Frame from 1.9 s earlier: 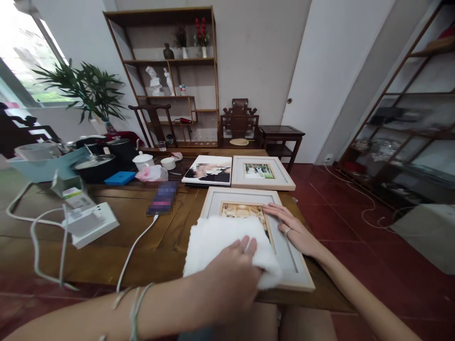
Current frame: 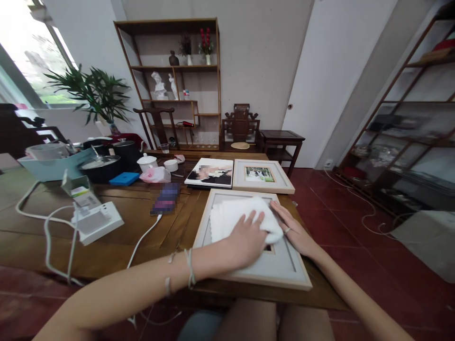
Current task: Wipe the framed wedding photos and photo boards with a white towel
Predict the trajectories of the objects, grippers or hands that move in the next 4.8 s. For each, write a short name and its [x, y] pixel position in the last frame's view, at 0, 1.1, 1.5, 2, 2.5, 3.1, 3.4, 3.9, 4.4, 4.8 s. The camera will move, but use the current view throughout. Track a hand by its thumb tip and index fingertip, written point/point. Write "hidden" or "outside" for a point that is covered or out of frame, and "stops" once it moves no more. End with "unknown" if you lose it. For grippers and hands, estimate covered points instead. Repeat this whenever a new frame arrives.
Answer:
white towel: [243, 220] [229, 257] [211, 190] [240, 246] [213, 235] [183, 224] [186, 223] stops
left hand: [265, 242]/[263, 234] [243, 244]/[239, 241] [218, 207]/[224, 209] [244, 285]/[253, 286] unknown
right hand: [276, 221]/[269, 204] [275, 225]/[265, 210] [277, 225]/[265, 211] [278, 226]/[268, 211] [279, 227]/[269, 209] [282, 228]/[272, 206] [284, 226]/[276, 209] [286, 228]/[277, 215] [296, 240]/[300, 216] [297, 252]/[302, 232]

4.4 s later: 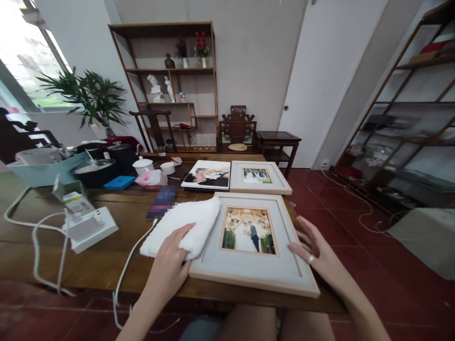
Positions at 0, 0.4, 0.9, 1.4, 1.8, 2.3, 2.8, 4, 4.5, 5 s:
white towel: [182, 227] [183, 227] [183, 225] [181, 222] [181, 221] [183, 217] [183, 216] [184, 220] [184, 218] [190, 201]
framed wedding photo with golden backdrop: [249, 232] [250, 231] [261, 192] [270, 162] [261, 169] [257, 169] stops
left hand: [184, 255]/[191, 259] [185, 254]/[194, 255] [183, 253]/[199, 237] [181, 256]/[198, 238] [182, 256]/[200, 239] [181, 254]/[198, 225] [183, 252]/[199, 225] [181, 256]/[198, 227] [183, 249]/[193, 241] [238, 234]/[235, 228]
right hand: [293, 241]/[296, 217] [294, 253]/[299, 233] unknown

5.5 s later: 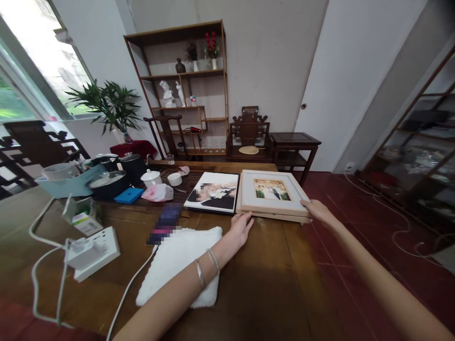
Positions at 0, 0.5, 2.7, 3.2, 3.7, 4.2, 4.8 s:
white towel: [182, 265] [182, 265] [182, 265] [182, 265] [182, 265] [172, 262] [141, 231]
framed wedding photo with green garden: [272, 214] [269, 211] hidden hidden [264, 273] stops
right hand: [300, 201]/[301, 206] [306, 199]/[305, 200] [294, 205]/[295, 207] [294, 207]/[296, 208] [306, 267]/[306, 244] [307, 283]/[305, 257] [307, 285]/[304, 256]

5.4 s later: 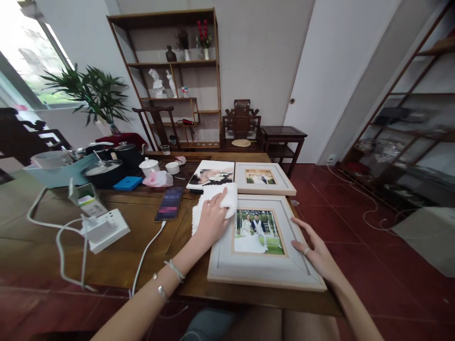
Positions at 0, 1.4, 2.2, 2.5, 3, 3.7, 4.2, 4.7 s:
white towel: [215, 207] [219, 260] [199, 189] [189, 180] [218, 203] [212, 203] [210, 203] [208, 243]
left hand: [229, 212]/[230, 208] [235, 286]/[241, 282] [193, 174]/[191, 173] [191, 174]/[187, 180] [228, 212]/[231, 213] [221, 214]/[227, 217] [220, 215]/[225, 217] [220, 271]/[230, 269]
right hand: [294, 238]/[292, 218] [295, 240]/[292, 221] [295, 240]/[293, 221] [294, 240]/[293, 221] [294, 241]/[293, 221] [287, 240]/[274, 220] [285, 234]/[268, 217] [280, 234]/[269, 219]

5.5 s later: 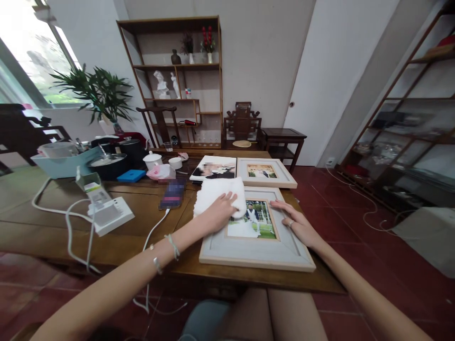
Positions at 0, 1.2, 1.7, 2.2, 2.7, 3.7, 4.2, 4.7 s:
white towel: [220, 199] [234, 253] [227, 201] [242, 234] [240, 189] [224, 175] [219, 191] [215, 226]
left hand: [227, 213]/[235, 214] [249, 287]/[257, 272] [242, 211]/[247, 205] [261, 263]/[264, 255] [251, 203]/[259, 197] [216, 187]/[229, 183] [220, 202]/[229, 200] [219, 248]/[231, 245]

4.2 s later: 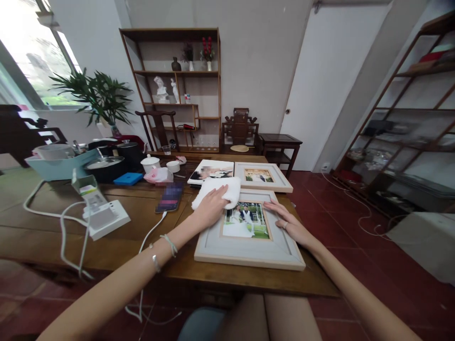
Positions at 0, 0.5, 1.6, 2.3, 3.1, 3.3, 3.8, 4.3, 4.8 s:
white towel: [217, 194] [213, 229] [218, 244] [220, 221] [230, 205] [234, 236] [232, 198] [247, 254] [246, 193]
left hand: [217, 206]/[227, 204] [216, 251]/[228, 248] [224, 281]/[234, 264] [225, 245]/[235, 244] [246, 221]/[246, 217] [254, 262]/[250, 259] [247, 212]/[250, 208] [269, 294]/[267, 277] [260, 208]/[262, 201]
right hand: [277, 223]/[264, 207] [278, 223]/[264, 207] [278, 224]/[264, 207] [278, 223]/[264, 207] [278, 224]/[265, 206] [279, 224]/[266, 205] [278, 224]/[266, 204] [274, 217]/[265, 204] [274, 217]/[270, 200]

